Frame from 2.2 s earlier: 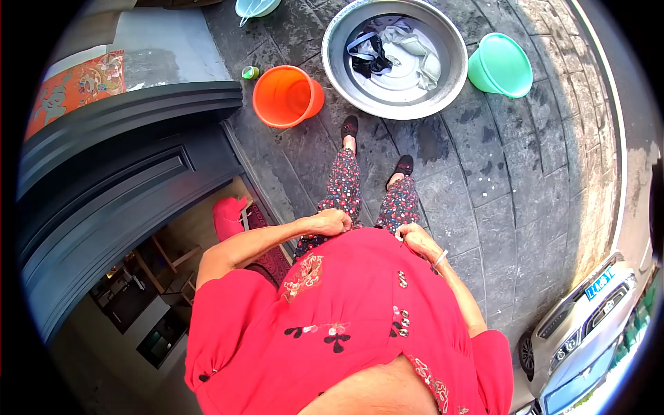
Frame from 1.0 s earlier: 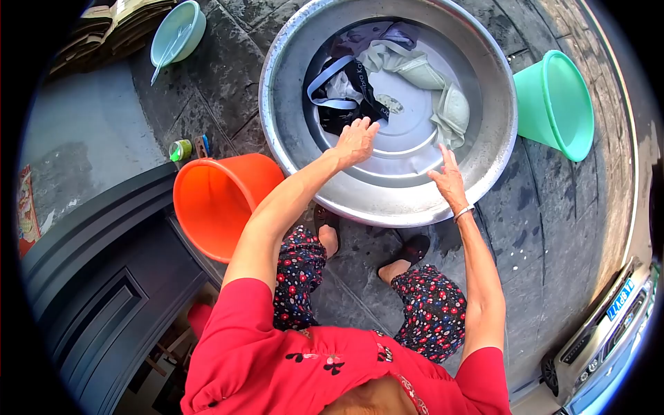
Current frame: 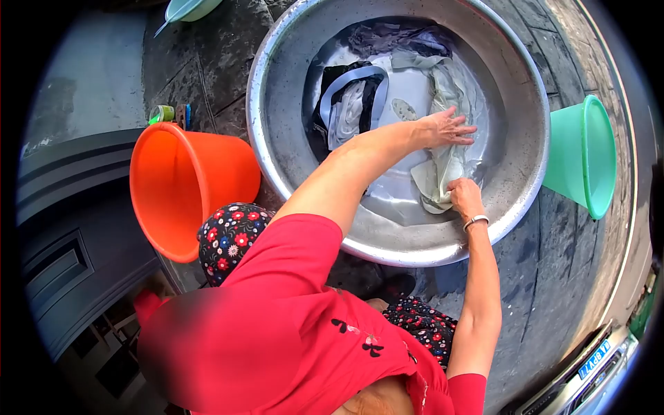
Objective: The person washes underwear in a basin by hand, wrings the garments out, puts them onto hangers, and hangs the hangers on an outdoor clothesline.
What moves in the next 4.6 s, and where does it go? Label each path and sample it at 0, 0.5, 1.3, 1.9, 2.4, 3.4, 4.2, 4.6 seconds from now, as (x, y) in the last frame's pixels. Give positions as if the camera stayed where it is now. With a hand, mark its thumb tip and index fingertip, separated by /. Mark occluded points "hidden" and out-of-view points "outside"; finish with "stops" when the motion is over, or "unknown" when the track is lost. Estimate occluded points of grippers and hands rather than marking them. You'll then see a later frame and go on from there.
pale green bra: (446, 150) (462, 143) (471, 148) (439, 131) (430, 127) (447, 181) (467, 154) (464, 154)
left hand: (448, 137)/(473, 138) (462, 118)/(482, 108) (487, 144)/(476, 145) (442, 141)/(470, 109) (447, 129)/(461, 130) (461, 131)/(497, 169) (434, 167)/(431, 160) (469, 174)/(470, 152)
right hand: (454, 189)/(450, 190) (478, 169)/(477, 164) (473, 150)/(470, 143) (449, 168)/(463, 156) (438, 162)/(484, 143) (449, 177)/(445, 158) (455, 152)/(460, 154) (468, 156)/(477, 154)

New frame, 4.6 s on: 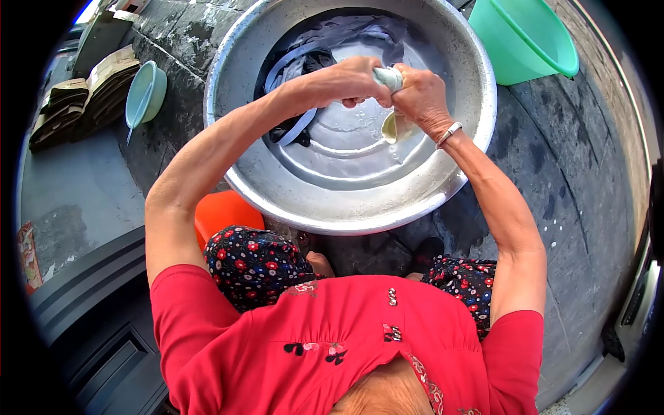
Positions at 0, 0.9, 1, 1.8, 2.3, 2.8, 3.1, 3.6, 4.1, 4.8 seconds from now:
pale green bra: (391, 93) (398, 41) (390, 38) (388, 57) (402, 69) (404, 86) (394, 73) (419, 39) (475, 16) (402, 24)
left hand: (387, 101)/(385, 85) (373, 26)/(364, 21) (380, 27)/(352, 13) (411, 24)/(398, 16) (418, 47)/(409, 39) (432, 68)/(418, 44) (405, 39)/(430, 34) (441, 31)/(448, 28) (501, 33)/outside outside
right hand: (388, 90)/(394, 83) (411, 29)/(412, 28) (402, 19)/(394, 20) (382, 55)/(365, 60) (375, 82)/(385, 68) (394, 107)/(389, 97) (405, 93)/(379, 79) (503, 21)/(419, 0) outside outside

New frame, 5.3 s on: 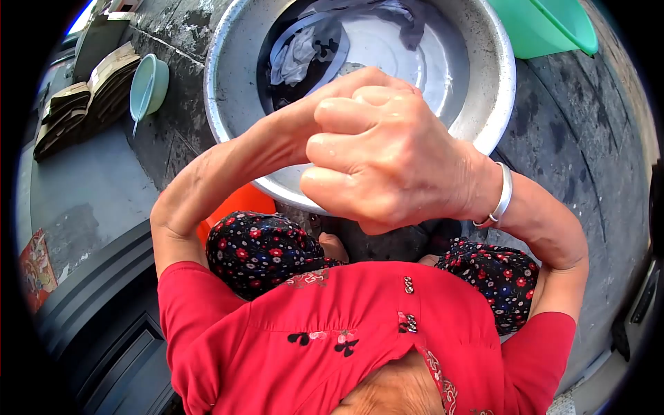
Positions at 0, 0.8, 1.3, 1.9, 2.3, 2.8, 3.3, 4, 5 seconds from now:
pale green bra: (395, 89) (383, 185) (386, 184) (377, 180) (359, 138) (425, 122) (424, 116) (418, 123) (421, 122)
white-grey underpants: (295, 56) (295, 56) (295, 56) (295, 56) (295, 56) (298, 55) (339, 9) (402, 52) (372, 50)
left hand: (393, 111)/(403, 120) (397, 198)/(396, 203) (410, 187)/(402, 195) (411, 185)/(405, 194) (386, 94)/(381, 109) (289, 58)/(290, 48) outside (390, 31)/(424, 61) (384, 34)/(382, 29)
right hand: (353, 199)/(359, 178) (352, 238)/(357, 231) (347, 237)/(353, 230) (353, 234)/(354, 226) (362, 159)/(367, 152) (429, 63)/(412, 64) (423, 57)/(401, 35) (424, 73)/(397, 59) (424, 75)/(398, 57)

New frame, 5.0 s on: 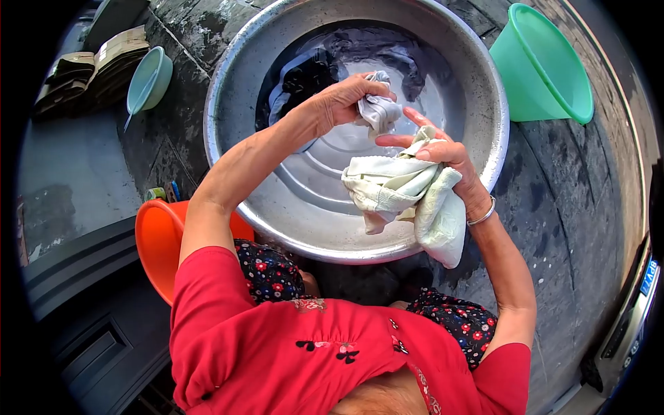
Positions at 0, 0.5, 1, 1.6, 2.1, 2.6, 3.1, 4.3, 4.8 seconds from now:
pale green bra: (413, 191) (403, 191) (394, 208) (379, 225) (403, 210) (413, 193) (443, 190) (476, 205) hidden
white-grey underpants: (379, 108) (414, 125) (406, 143) (366, 164) (357, 167) (378, 145) (383, 151) hidden hidden
left hand: (393, 94)/(392, 87) (438, 134)/(433, 133) (452, 134)/(430, 154) (426, 141)/(420, 146) (453, 155)/(439, 136) (410, 112)/(412, 115) (404, 127)/(412, 138) outside unknown
right hand: (426, 152)/(403, 121) (412, 153)/(398, 158) (396, 164)/(382, 166) (376, 197)/(375, 203) (421, 155)/(404, 156) (398, 148)/(402, 147) (417, 149)/(416, 139) (487, 81)/(486, 105) unknown

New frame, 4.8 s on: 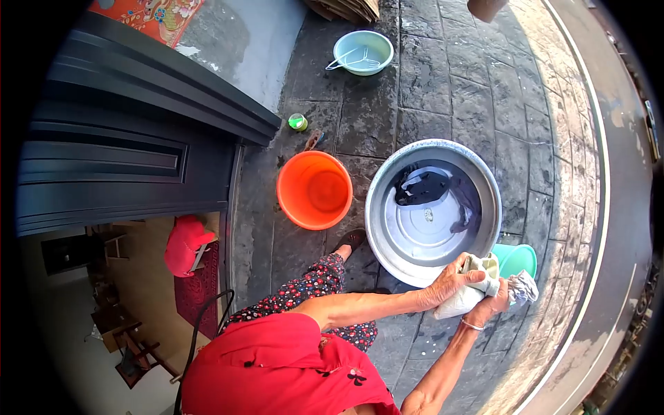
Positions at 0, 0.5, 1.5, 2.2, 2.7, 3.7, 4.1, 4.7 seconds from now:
pale green bra: (469, 285) (459, 337) (450, 401) (439, 308) (392, 350) (430, 369) (469, 330) (473, 405)
white-grey underpants: (522, 287) (485, 320) outside (414, 361) (504, 380) (551, 406) (517, 393) (508, 405)
left hand: (485, 273)/(480, 265) (509, 292)/(509, 307) (491, 400)/(476, 402) (460, 280)/(462, 290) (414, 326)/(421, 330) (369, 368)/(398, 350) (455, 413)/(482, 407) outside
right hand: (503, 279)/(500, 275) (501, 316)/(518, 315) outside (435, 357)/(455, 346) (489, 385)/(493, 380) (543, 410)/(541, 413) (505, 394)/(512, 380) (489, 408)/(490, 387)

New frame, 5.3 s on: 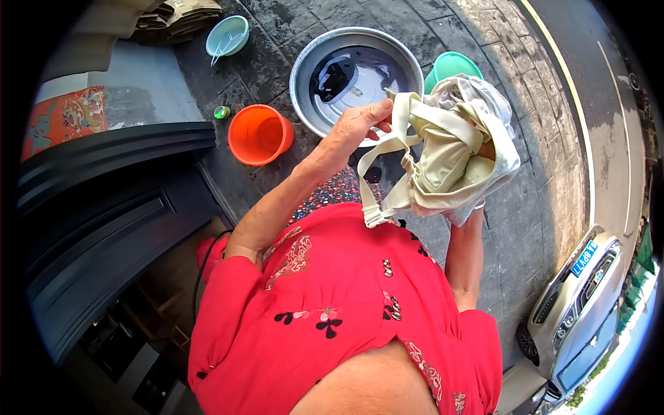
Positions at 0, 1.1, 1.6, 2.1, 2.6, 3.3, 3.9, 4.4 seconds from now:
pale green bra: (441, 156) (288, 139) (351, 136) (419, 155) (549, 151) (562, 132) (605, 91) (613, 93)
white-grey underpants: (479, 99) (468, 115) (438, 150) (496, 144) (571, 164) (622, 151) (615, 99) hidden
left hand: (389, 106)/(398, 120) (331, 41)/outside (406, 143)/(421, 101) (470, 69)/(470, 67) (571, 110)/(569, 105) (584, 124)/(583, 113) (615, 82)/(615, 81) (617, 91)/(618, 90)
right hand: (492, 149)/(470, 129) (441, 129)/(454, 113) (450, 118)/(455, 101) (530, 197)/(521, 170) (569, 210)/(572, 187) (622, 169)/(621, 155) (637, 121)/(638, 118) unknown

